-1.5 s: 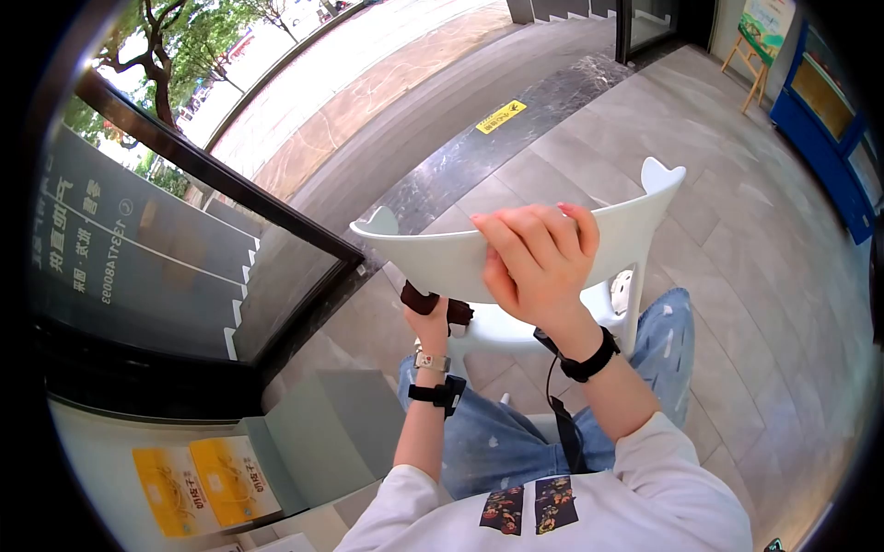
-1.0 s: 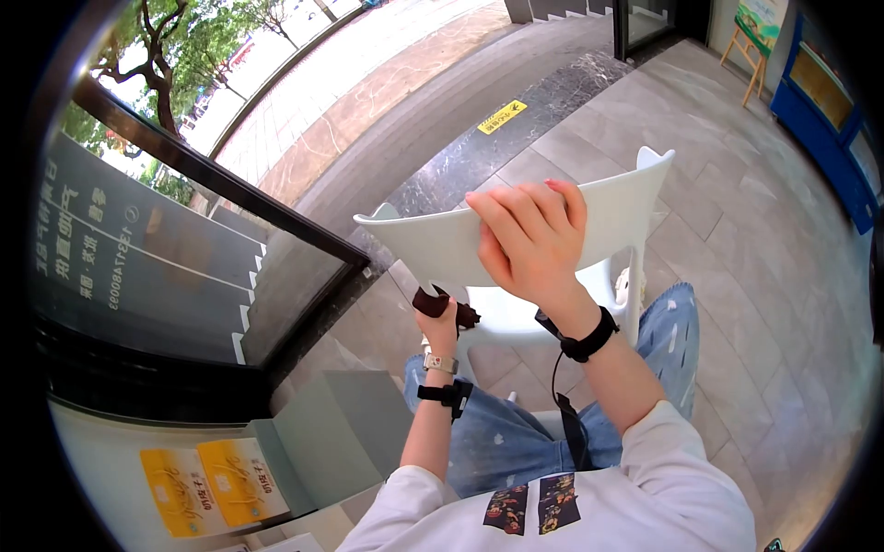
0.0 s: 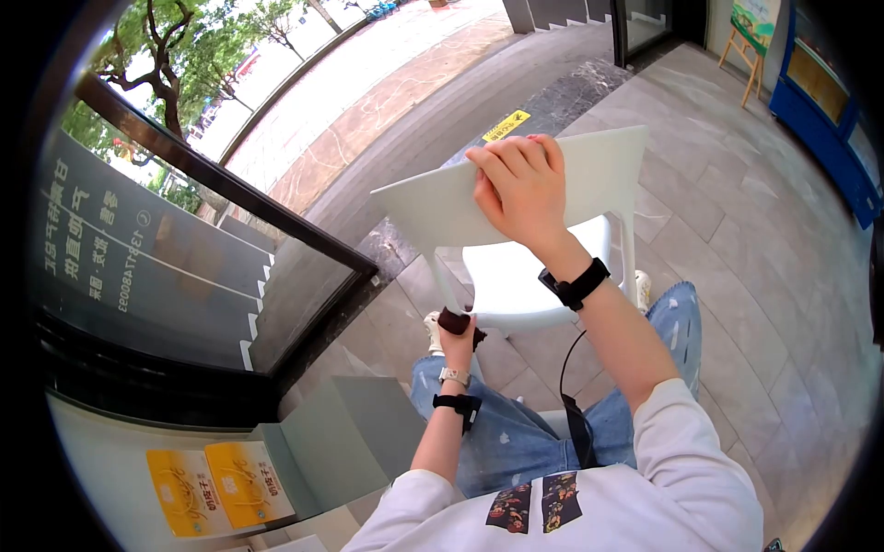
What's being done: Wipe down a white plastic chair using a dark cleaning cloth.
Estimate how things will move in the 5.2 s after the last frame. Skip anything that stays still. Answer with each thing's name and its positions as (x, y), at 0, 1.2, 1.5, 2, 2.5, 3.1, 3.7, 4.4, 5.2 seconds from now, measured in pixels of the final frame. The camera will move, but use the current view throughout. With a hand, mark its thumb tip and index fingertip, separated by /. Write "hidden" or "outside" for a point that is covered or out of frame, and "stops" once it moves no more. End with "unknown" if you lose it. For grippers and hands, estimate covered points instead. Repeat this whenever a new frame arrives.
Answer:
dark brown cleaning cloth: (459, 326) (446, 291) (457, 320) (462, 335) (464, 338) (464, 339) (441, 267) (462, 333) (470, 360)
left hand: (474, 317)/(459, 313) (457, 278)/(436, 275) (469, 313)/(459, 312) (473, 327)/(462, 324) (475, 331)/(464, 328) (473, 332)/(464, 330) (444, 247)/(426, 245) (466, 324)/(463, 324) (469, 345)/(472, 345)
right hand: (486, 173)/(476, 155) (489, 204)/(479, 179) (487, 194)/(477, 171) (485, 168)/(475, 151) (483, 162)/(474, 145) (483, 164)/(472, 146) (483, 173)/(475, 154) stops

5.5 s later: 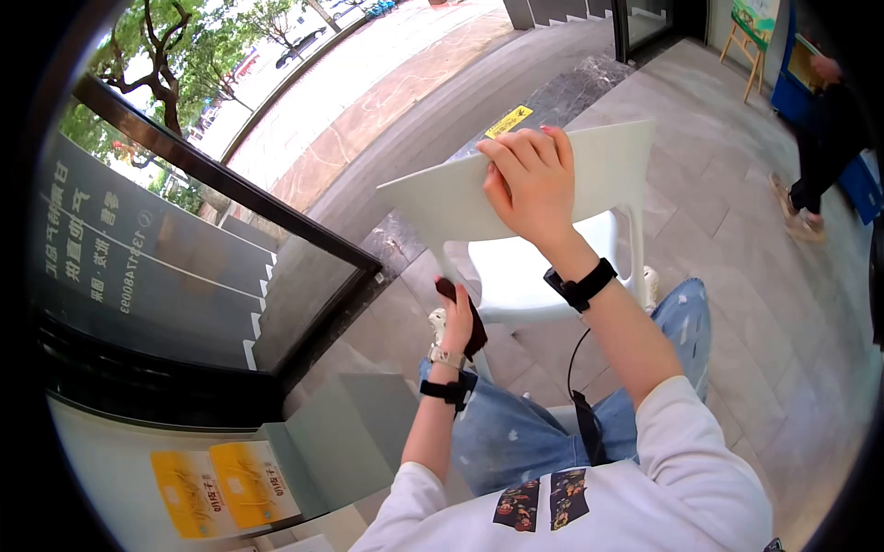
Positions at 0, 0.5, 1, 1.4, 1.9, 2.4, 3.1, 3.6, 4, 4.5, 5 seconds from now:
white plastic chair: (528, 239) (527, 228) (538, 225) (544, 228) (543, 232) (542, 233) (539, 233) (540, 233) (551, 234) (548, 238) (538, 235)
dark brown cleaning cloth: (466, 312) (469, 317) (480, 346) (481, 352) (482, 352) (481, 354) (467, 302) (480, 348) (469, 343) (530, 333) (525, 299)
left hand: (460, 285)/(441, 276) (471, 306)/(454, 299) (481, 330)/(482, 334) (484, 336)/(485, 341) (482, 336)/(484, 341) (484, 340)/(484, 343) (460, 280)/(448, 273) (480, 331)/(470, 327) (460, 332)/(452, 319) (552, 351)/(550, 318) (541, 296)/(532, 286)

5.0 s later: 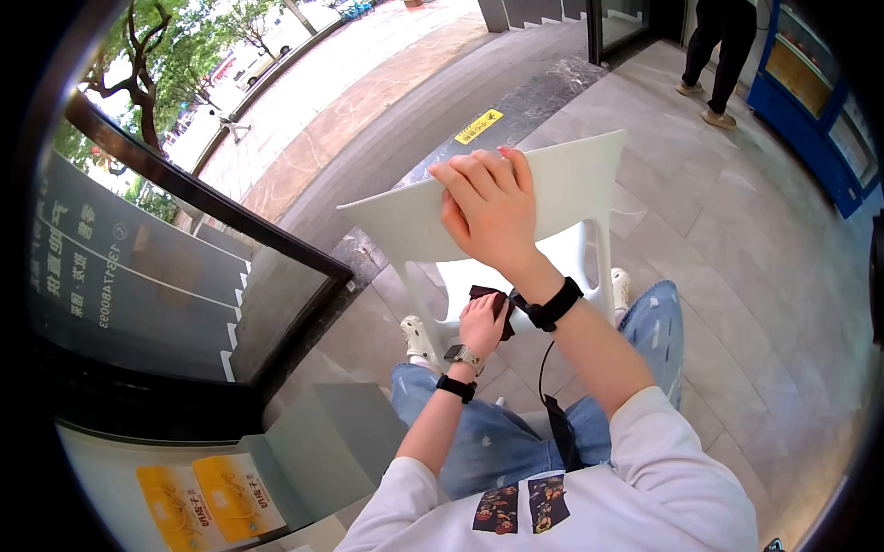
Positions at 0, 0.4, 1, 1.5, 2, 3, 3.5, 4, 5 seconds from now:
white plastic chair: (495, 251) (492, 249) (491, 247) (491, 245) (500, 239) (505, 245) (502, 259) (508, 263) (489, 246)
dark brown cleaning cloth: (492, 308) (493, 309) (476, 321) (500, 317) (534, 304) (484, 320) (488, 325) (488, 321) (491, 313)
left hand: (508, 305)/(498, 294) (507, 304)/(498, 291) (485, 318)/(473, 298) (565, 322)/(562, 299) (586, 308)/(589, 280) (508, 310)/(504, 288) (502, 306)/(504, 280) (508, 307)/(510, 285) (524, 324)/(505, 302)
right hand: (452, 194)/(444, 169) (450, 189)/(441, 164) (451, 186)/(442, 160) (452, 189)/(442, 163) (450, 192)/(441, 164) (450, 205)/(441, 171) (449, 218)/(440, 188) (452, 218)/(441, 185) (450, 190)/(439, 163)

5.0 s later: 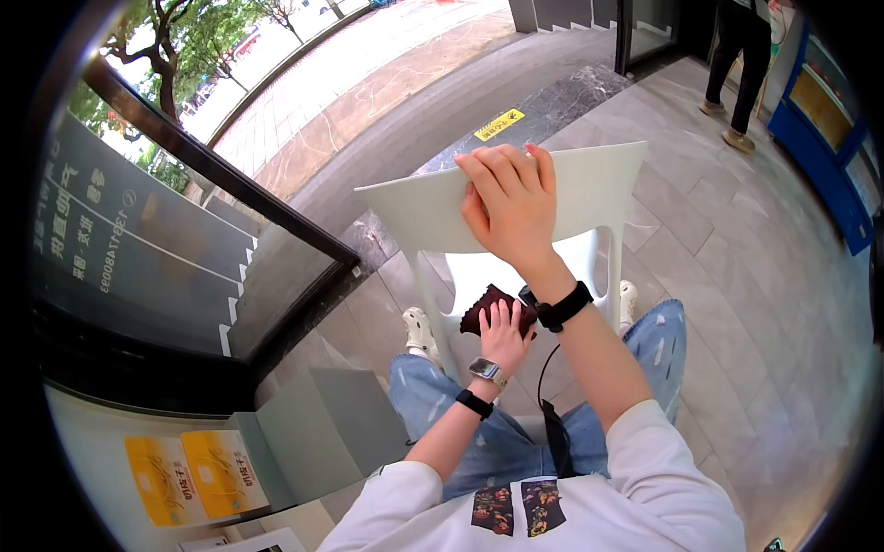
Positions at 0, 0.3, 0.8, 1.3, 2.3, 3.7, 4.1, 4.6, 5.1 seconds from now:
white plastic chair: (508, 248) (506, 251) (513, 267) (528, 277) (484, 306) (455, 316) (429, 323) (393, 352) (437, 349)
dark brown cleaning cloth: (497, 313) (501, 317) (503, 318) (494, 323) (488, 350) (664, 258) (602, 245) (437, 382) (615, 332)
left hand: (530, 328)/(513, 304) (527, 325)/(514, 304) (520, 297)/(513, 282) (507, 293)/(497, 274) (511, 341)/(507, 326) (369, 243)/(377, 259) (356, 267)/(361, 280) (272, 350)/(288, 363) (332, 327)/(341, 339)
right hand: (474, 187)/(466, 159) (476, 187)/(466, 157) (476, 215)/(466, 184) (477, 232)/(469, 199) (483, 289)/(465, 259) (642, 230)/(660, 199) (579, 243)/(594, 223) (419, 361)/(434, 313) (605, 313)/(617, 280)

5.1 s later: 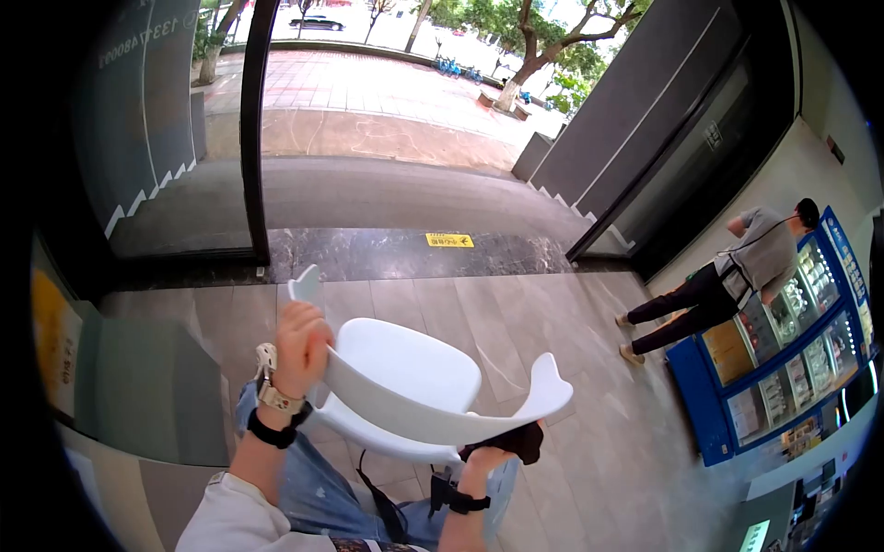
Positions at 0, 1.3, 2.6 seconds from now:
white plastic chair: (407, 396) (426, 412) (394, 439)
dark brown cleaning cloth: (511, 442) hidden (493, 454)
left hand: (324, 328)/(319, 343) (337, 384)/(340, 389) (302, 451)/(302, 466)
right hand: (513, 426)/(524, 409) (536, 426)/(534, 410) (489, 452)/(499, 438)

